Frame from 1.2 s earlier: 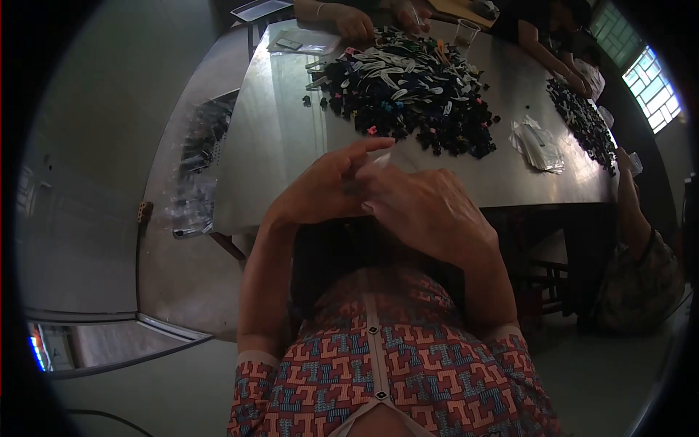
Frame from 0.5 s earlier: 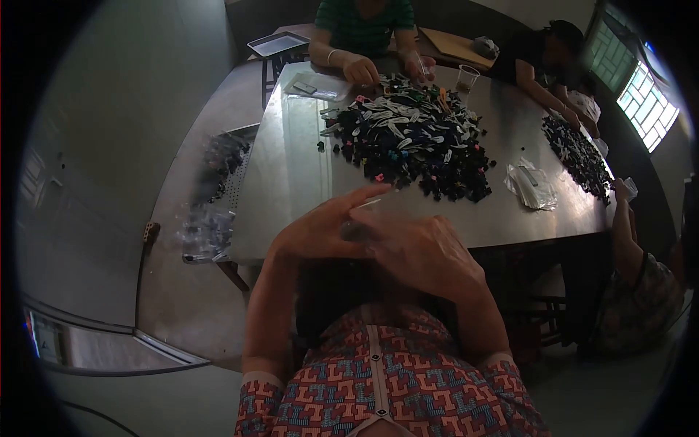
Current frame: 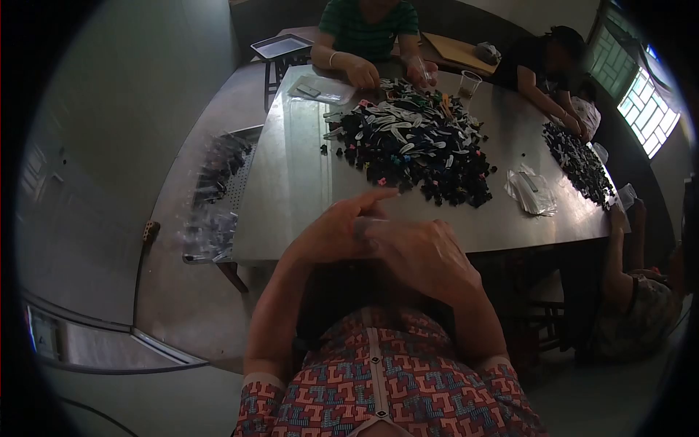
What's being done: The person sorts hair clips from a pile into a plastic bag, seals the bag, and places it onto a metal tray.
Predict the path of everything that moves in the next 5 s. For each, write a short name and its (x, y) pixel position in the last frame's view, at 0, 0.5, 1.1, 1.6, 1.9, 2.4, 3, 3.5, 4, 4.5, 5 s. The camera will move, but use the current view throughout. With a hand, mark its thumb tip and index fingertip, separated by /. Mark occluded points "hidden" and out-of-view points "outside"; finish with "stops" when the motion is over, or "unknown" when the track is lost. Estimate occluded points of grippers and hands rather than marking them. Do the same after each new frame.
small clear plastic bag: (366, 224) (366, 220) (364, 208) (355, 206) stops
small black hair clip: hidden hidden hidden (409, 186) (409, 187) (413, 188) (372, 199) hidden hidden hidden hidden
small black hair clip: hidden hidden hidden (399, 190) (399, 190) (399, 190) (399, 190) (399, 190) (398, 190) (380, 196) hidden
left hand: (379, 251)/(395, 192) (379, 254)/(389, 185) (375, 237)/(379, 173) (363, 235)/(364, 182) (363, 235)/(365, 182) (364, 235)/(364, 183) (366, 234)/(365, 182) (365, 235)/(364, 183) (363, 235)/(365, 183) (364, 235)/(363, 187) (365, 235)/(360, 181)
right hand: (382, 246)/(372, 230) (380, 240)/(378, 234) (386, 233)/(381, 219) (413, 192)/(411, 177) (410, 194)/(408, 181) (414, 195)/(411, 181) (381, 208)/(375, 192) (408, 179)/(406, 173) (398, 191)/(402, 185) (393, 205)/(391, 189) (384, 198)/(382, 183)

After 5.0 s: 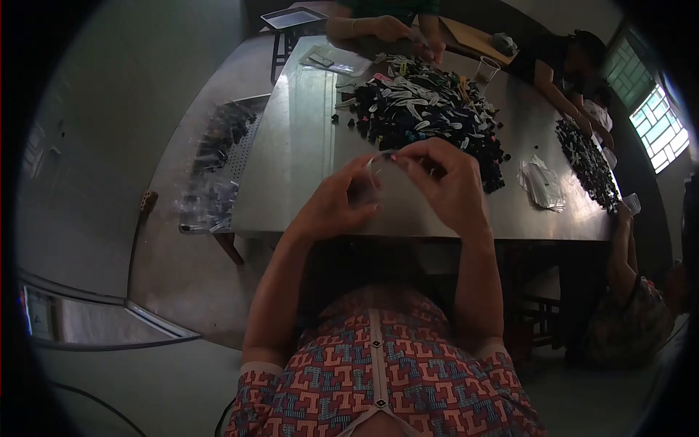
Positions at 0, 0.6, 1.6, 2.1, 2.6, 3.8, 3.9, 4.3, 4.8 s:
small dark claw clip: hidden hidden hidden hidden (435, 139) (383, 164) (396, 158) hidden hidden
left hand: (376, 210)/(375, 153) (375, 209)/(377, 156) (374, 210)/(379, 158) (374, 210)/(377, 157) (374, 210)/(378, 157) (374, 208)/(375, 154) (373, 211)/(377, 159) (373, 206)/(375, 154) (375, 211)/(375, 168)
right hand: (403, 172)/(402, 156) (444, 150)/(442, 140) (444, 157)/(440, 145) (445, 147)/(441, 138) (441, 149)/(439, 138) (404, 172)/(400, 165) (410, 169)/(405, 159) (397, 175)/(390, 164) (377, 197)/(367, 175)

